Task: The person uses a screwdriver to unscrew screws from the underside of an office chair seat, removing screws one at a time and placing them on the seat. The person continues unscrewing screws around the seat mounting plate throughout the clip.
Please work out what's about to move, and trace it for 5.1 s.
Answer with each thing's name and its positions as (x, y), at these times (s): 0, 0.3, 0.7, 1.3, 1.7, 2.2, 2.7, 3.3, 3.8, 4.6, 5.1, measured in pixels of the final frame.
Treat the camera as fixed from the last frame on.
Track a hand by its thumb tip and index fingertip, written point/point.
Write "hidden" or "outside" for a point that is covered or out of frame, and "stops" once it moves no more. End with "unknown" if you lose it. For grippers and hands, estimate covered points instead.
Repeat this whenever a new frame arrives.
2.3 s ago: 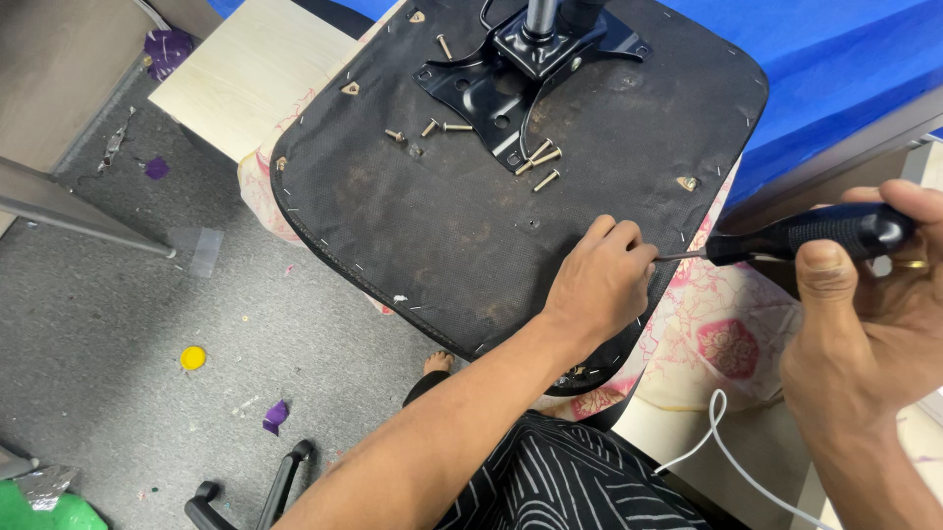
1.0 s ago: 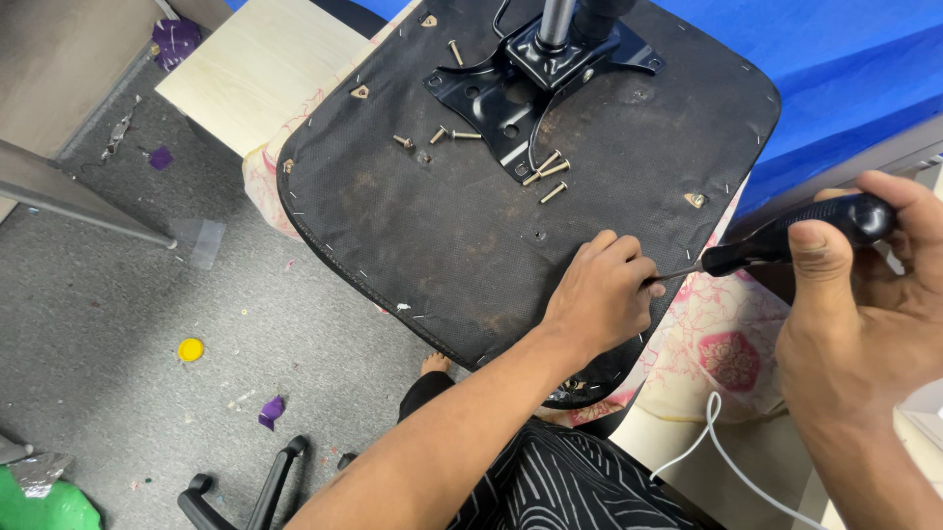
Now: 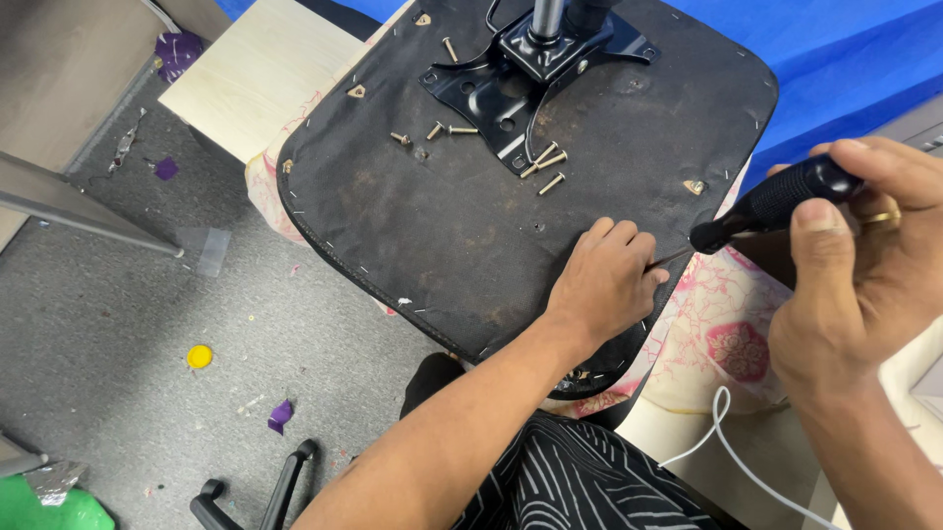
black-handled screwdriver: (759, 211) (764, 210) (758, 224) (773, 220) (761, 226) (750, 218) (743, 209) (747, 216) (741, 223) (728, 221) (746, 230)
left hand: (664, 277)/(647, 268) (656, 275)/(653, 267) (652, 279)/(647, 274) (650, 280)/(648, 274) (649, 281)/(646, 275) (649, 279)/(647, 272) (648, 278)/(648, 272) (645, 281)/(646, 275) (643, 293)/(645, 278) stops
right hand: (814, 212)/(842, 183) (805, 205)/(851, 172) (794, 220)/(850, 187) (835, 212)/(877, 169) (792, 225)/(855, 190) (767, 200)/(831, 170) (801, 182)/(820, 151) (815, 199)/(833, 168) (749, 213)/(814, 173) (752, 198)/(793, 167) (750, 195)/(839, 173)

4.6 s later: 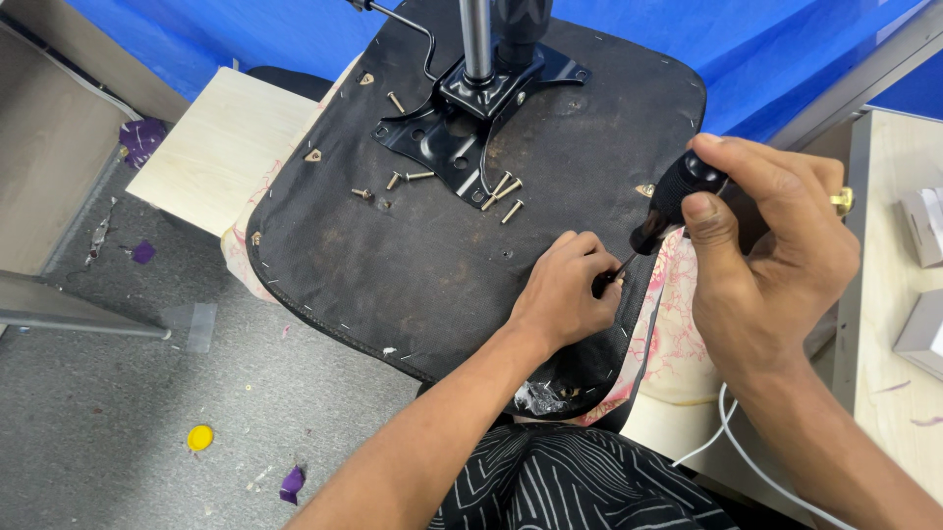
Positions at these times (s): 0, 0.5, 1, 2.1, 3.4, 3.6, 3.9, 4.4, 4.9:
black-handled screwdriver: (663, 213) (681, 219) (683, 212) (683, 224) (694, 228) stops
right hand: (679, 188)/(706, 155) (676, 186)/(747, 152) (699, 185)/(738, 153) (718, 194)/(738, 167) (712, 202)/(752, 169) (759, 189)/(763, 157) (755, 199)/(759, 172) (758, 177)/(758, 146) (712, 183)/(748, 156)

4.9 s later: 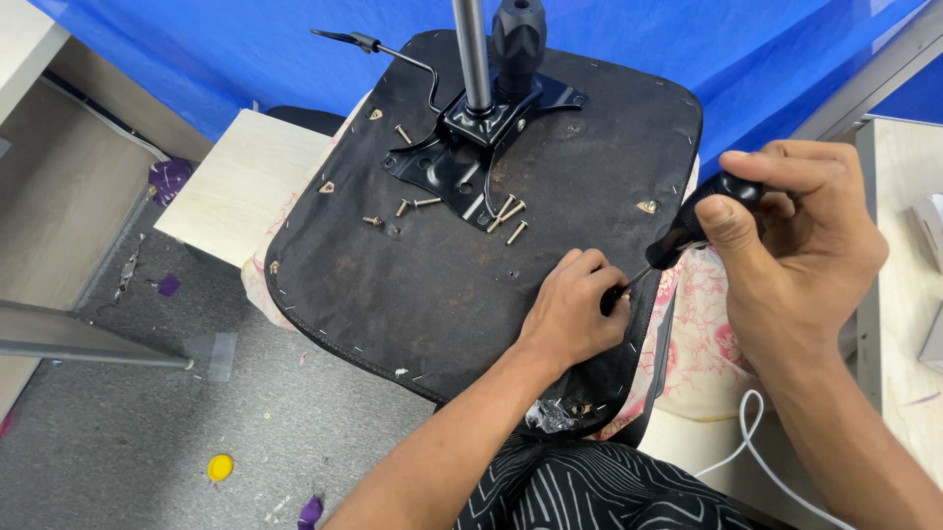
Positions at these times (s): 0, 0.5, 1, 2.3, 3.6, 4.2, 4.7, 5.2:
black-handled screwdriver: (687, 231) (684, 226) (671, 215) (692, 219) (700, 227) (698, 228) (694, 229) (683, 229)
right hand: (701, 193)/(734, 166) (712, 190)/(730, 156) (711, 180)/(710, 147) (706, 189)/(743, 158) (716, 211)/(760, 173) (749, 212)/(756, 171) (746, 200)/(747, 172) (708, 194)/(733, 171)

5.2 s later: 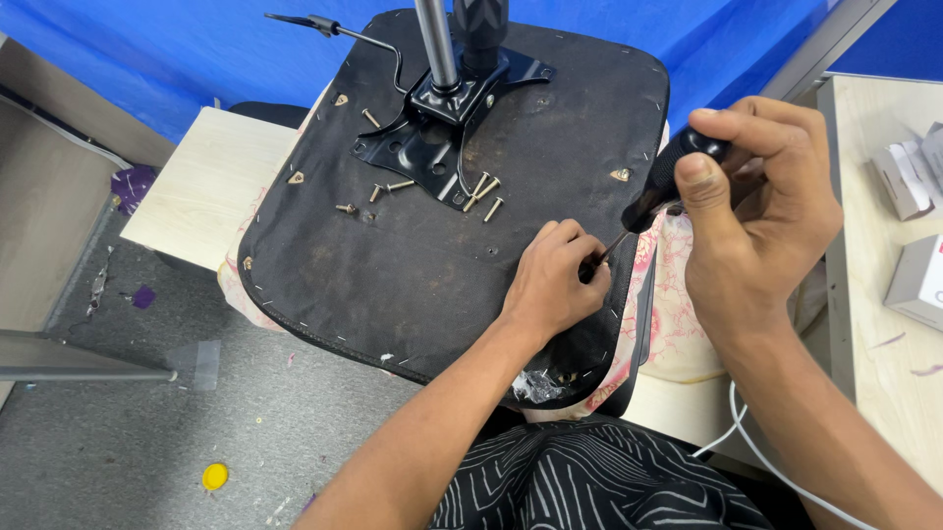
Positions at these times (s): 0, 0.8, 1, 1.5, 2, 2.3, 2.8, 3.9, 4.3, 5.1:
black-handled screwdriver: (659, 188) (650, 188) (648, 188) (656, 182) (637, 188) (638, 175) (630, 191) (647, 186) (644, 191) (649, 196)
right hand: (681, 150)/(704, 126) (671, 157)/(697, 126) (679, 154)/(692, 125) (695, 147)/(719, 119) (638, 152)/(682, 117) (671, 132)/(684, 93) (623, 155)/(668, 122) (697, 146)/(697, 123) (661, 153)/(700, 129) (664, 153)/(703, 134)

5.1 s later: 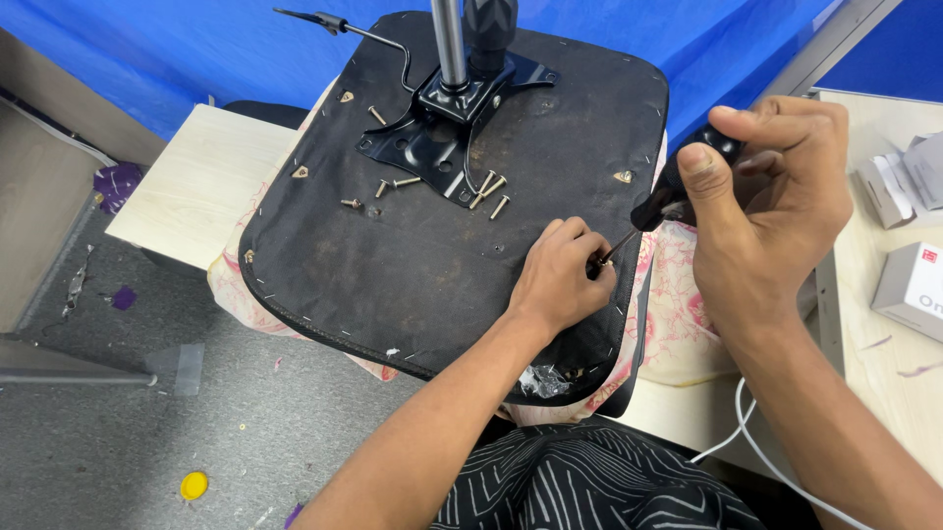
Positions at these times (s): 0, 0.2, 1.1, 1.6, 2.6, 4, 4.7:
right hand: (684, 145)/(722, 127) (704, 137)/(715, 123) (713, 126)/(719, 100) (683, 129)/(712, 117) (712, 129)/(717, 101) (714, 133)/(706, 100) (691, 139)/(695, 108)

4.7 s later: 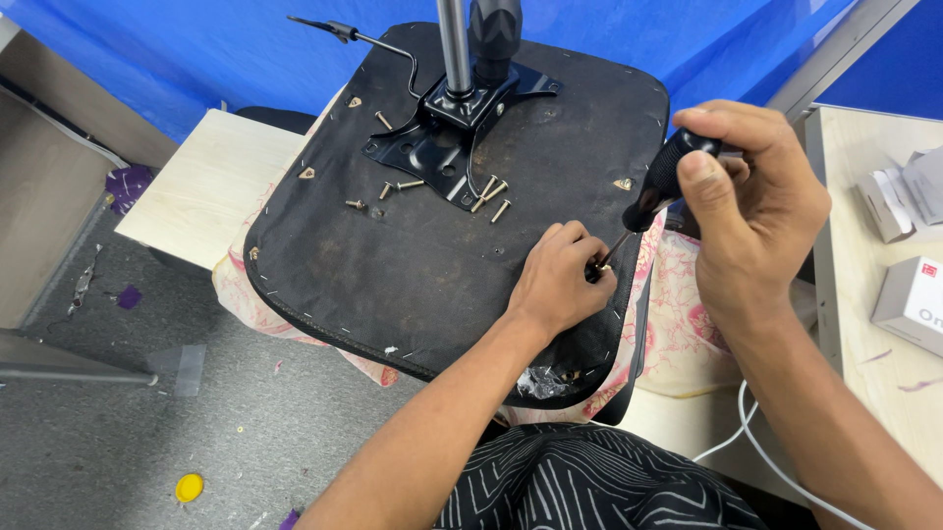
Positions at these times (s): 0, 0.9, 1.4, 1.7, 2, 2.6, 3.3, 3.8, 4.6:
right hand: (693, 150)/(697, 121) (658, 145)/(683, 115) (665, 142)/(693, 124) (692, 137)/(706, 117) (701, 134)/(707, 112) (702, 131)/(700, 110) (708, 119)/(708, 100) (674, 135)/(703, 105) (683, 133)/(701, 110)

